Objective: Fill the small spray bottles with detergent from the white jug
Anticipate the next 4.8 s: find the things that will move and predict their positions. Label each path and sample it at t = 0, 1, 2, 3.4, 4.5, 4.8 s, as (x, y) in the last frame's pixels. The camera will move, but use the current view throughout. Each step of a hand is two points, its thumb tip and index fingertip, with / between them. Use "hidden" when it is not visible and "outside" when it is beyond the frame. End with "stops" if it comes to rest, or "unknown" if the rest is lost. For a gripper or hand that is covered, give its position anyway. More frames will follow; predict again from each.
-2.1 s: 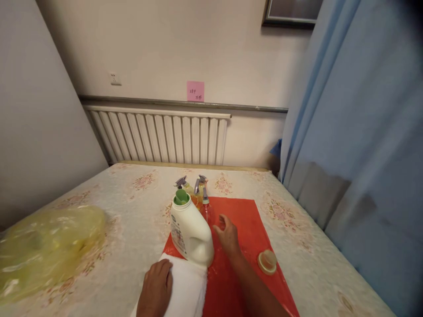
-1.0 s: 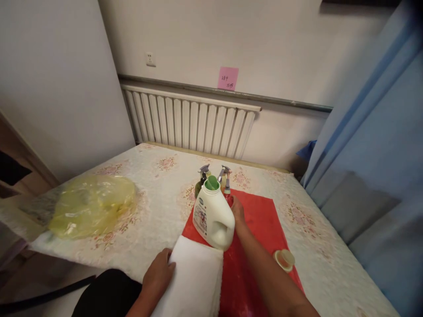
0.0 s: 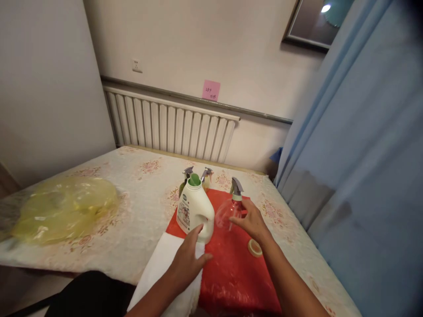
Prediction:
white detergent jug: (194, 210) (194, 210) (194, 210) (194, 201) (216, 226) (218, 238)
clear pink spray bottle: (229, 216) (213, 269) (170, 239) hidden (177, 221) (177, 221)
grey spray trigger head with tube: (237, 188) (247, 238) (226, 228) (210, 228) hidden hidden
left hand: (206, 253)/(202, 226) (210, 293)/(206, 248) (174, 251)/(165, 228) unknown
right hand: (231, 216)/(233, 205) (237, 247)/(236, 234) (227, 225)/(226, 227) (203, 204)/(209, 204) (228, 219)/(234, 219) (227, 227)/(230, 218)

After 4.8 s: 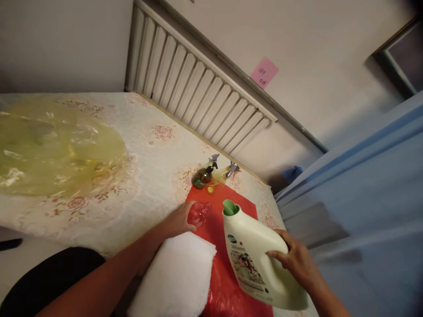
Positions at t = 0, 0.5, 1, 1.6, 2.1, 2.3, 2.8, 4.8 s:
white detergent jug: (259, 260) (256, 260) (253, 256) (254, 253) stops
right hand: (268, 248)/(267, 236) (262, 248)/(257, 229) (258, 241)/(253, 224) (260, 239)/(253, 221) stops

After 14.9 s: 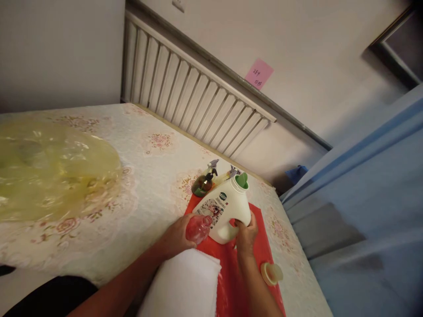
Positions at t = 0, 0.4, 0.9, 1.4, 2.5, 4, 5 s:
grey spray trigger head with tube: (246, 253) (246, 253) (245, 248) (276, 246) (222, 225) (199, 226) (205, 223)
right hand: (237, 218)/(242, 208) (254, 232)/(257, 225) (244, 247)/(247, 254) (273, 244)/(269, 246) (224, 223)/(228, 209) (206, 228)/(206, 222) (202, 227)/(207, 222)

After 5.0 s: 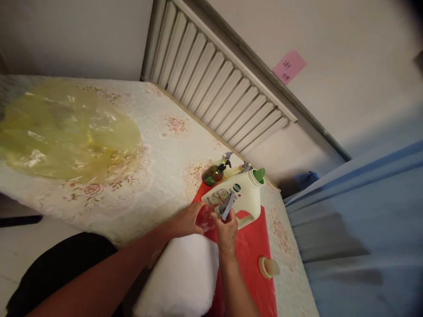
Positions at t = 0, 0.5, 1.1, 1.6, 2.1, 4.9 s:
clear pink spray bottle: (206, 217) (206, 218) (206, 218) (207, 219) (211, 219) (272, 203)
grey spray trigger head with tube: (226, 207) (226, 208) (226, 209) (226, 210) (234, 215) (285, 198)
left hand: (201, 231)/(209, 207) (202, 231)/(209, 207) (201, 231)/(209, 207) (202, 230)/(209, 209) (208, 226)/(212, 206) (198, 212)/(201, 206)

